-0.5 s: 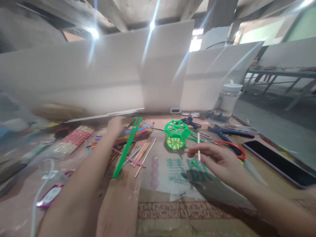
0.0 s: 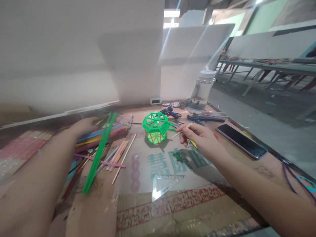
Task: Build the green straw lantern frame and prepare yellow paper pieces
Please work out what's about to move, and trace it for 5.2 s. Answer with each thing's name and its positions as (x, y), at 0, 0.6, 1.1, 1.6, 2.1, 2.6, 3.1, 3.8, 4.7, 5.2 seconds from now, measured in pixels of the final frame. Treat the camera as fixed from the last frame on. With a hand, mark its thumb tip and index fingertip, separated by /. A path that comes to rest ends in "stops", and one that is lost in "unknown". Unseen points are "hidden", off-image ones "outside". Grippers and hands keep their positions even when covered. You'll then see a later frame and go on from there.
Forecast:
short wooden stick: (182, 130) (189, 137) (171, 152) (170, 147) (170, 149) (169, 157) (167, 162) (167, 162) (168, 161) (167, 157)
yellow paper piece: hidden (149, 149) (165, 172) (165, 169) (165, 171) (164, 171) (163, 172) (163, 172) (163, 171) (163, 169)
left hand: (102, 126)/(105, 118) (139, 169)/(146, 155) (168, 183)/(164, 179) (162, 179)/(161, 177) stops
right hand: (182, 127)/(177, 132) (188, 131)/(185, 137) (166, 154)/(170, 161) (164, 156)/(166, 160) (163, 157)/(166, 161) (163, 159)/(165, 164) (162, 161)/(165, 165) (162, 162)/(165, 166) (163, 162)/(165, 167) (161, 165)/(164, 168)

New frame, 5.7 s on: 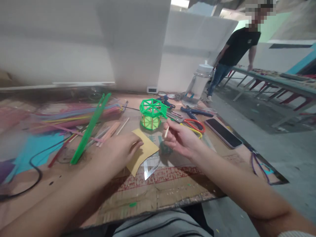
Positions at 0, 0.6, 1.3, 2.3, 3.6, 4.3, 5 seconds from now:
short wooden stick: (167, 131) (161, 139) (161, 132) (155, 136) (150, 132) (153, 126) (159, 133)
yellow paper piece: (142, 149) (143, 147) (147, 153) hidden (145, 147) (127, 137) (127, 137)
clear triangular ruler: (152, 167) (152, 167) (152, 167) (152, 167) (152, 167) (155, 150) (155, 154)
left hand: (139, 143)/(139, 147) (162, 144)/(163, 148) (145, 151)/(145, 146) unknown
right hand: (164, 119)/(166, 128) (160, 123)/(161, 133) (153, 134)/(157, 137) (149, 141)/(151, 143) (165, 172)/(157, 162) (168, 136)/(165, 134) (157, 139)/(156, 134)

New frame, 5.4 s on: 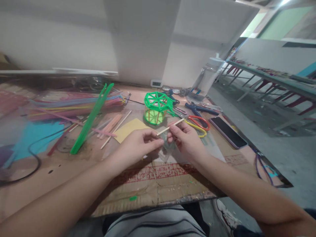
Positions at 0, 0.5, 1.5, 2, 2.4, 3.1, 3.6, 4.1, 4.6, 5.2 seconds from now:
short wooden stick: (170, 127) (172, 128) (162, 133) (162, 133) (162, 133) (163, 133) (161, 136) (154, 131) (148, 132) (148, 132)
clear triangular ruler: (164, 146) (161, 143) (160, 144) (159, 145) (160, 145) (160, 145) (159, 147) (147, 142) (140, 142) (142, 142)
left hand: (166, 141)/(161, 142) (161, 132)/(159, 137) (161, 137)/(160, 139) (160, 137)/(159, 140) (161, 136)/(160, 139) (161, 137)/(159, 139) (160, 135)/(156, 143) (145, 129)/(141, 136) (142, 131)/(139, 137) (142, 131)/(138, 137)
right hand: (170, 125)/(170, 126) (169, 127)/(170, 128) (166, 134)/(160, 134) (166, 134)/(160, 135) (165, 136)/(160, 136) (166, 135)/(161, 136) (163, 137)/(158, 137) (171, 119)/(165, 121) unknown

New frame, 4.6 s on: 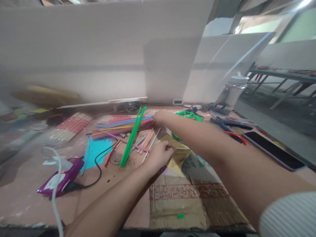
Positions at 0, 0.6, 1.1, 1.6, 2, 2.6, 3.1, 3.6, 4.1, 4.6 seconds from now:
short wooden stick: (180, 148) (180, 149) (182, 149) (187, 152) (201, 154) (195, 155) (191, 157) (190, 155) (188, 152) (188, 153)
yellow paper piece: (176, 157) (176, 157) (176, 157) (176, 157) (176, 157) (190, 152) (186, 154) stops
purple pen: hidden hidden hidden (228, 125) (234, 162) (214, 165) (214, 166) (211, 163) (210, 160) (209, 161)
clear triangular ruler: (175, 158) (177, 158) (178, 159) (182, 161) (196, 163) (194, 166) (194, 165) (195, 164) (194, 161) (194, 161)
left hand: (174, 148)/(172, 153) (174, 148)/(171, 153) (174, 148)/(172, 152) (180, 150)/(176, 156) (193, 151)/(190, 158) (188, 156)/(182, 161) (189, 176)/(194, 173) (185, 172)/(193, 165) (187, 168)/(191, 161) (185, 172)/(191, 162)

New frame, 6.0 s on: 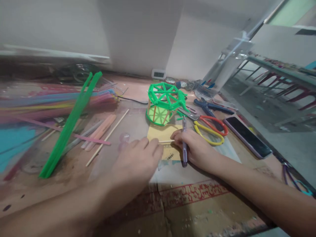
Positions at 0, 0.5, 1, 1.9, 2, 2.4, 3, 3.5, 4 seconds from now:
short wooden stick: (166, 142) (171, 146) (180, 132) (172, 138) (175, 137) (169, 138) (164, 139) stops
yellow paper piece: (162, 142) (135, 140) (132, 140) (126, 138) stops
purple pen: (185, 142) (188, 143) (198, 132) (189, 138) (191, 138) (189, 147) (186, 149) stops
clear triangular ruler: (167, 151) (135, 149) (146, 148) (164, 145) (164, 145) (162, 145) (159, 147) stops
left hand: (154, 156)/(158, 150) (126, 155)/(124, 152) unknown
right hand: (178, 143)/(177, 147) (184, 143)/(180, 146) (190, 134)/(191, 136) (183, 138)/(181, 139) (182, 141)/(180, 141) (181, 146)/(178, 146) (180, 146)/(171, 143) stops

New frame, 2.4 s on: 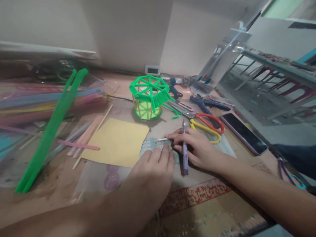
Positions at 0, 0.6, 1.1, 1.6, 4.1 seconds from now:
purple pen: (185, 148) (182, 150) (182, 150) (182, 150) (200, 144)
left hand: (165, 162)/(170, 153) (162, 166)/(171, 149) (162, 168)/(174, 150) (162, 167)/(172, 150) (168, 174)/(165, 158)
right hand: (176, 147)/(173, 147) (176, 147)/(166, 144) (176, 148)/(167, 147) (176, 148)/(167, 146) (173, 139)/(180, 141)

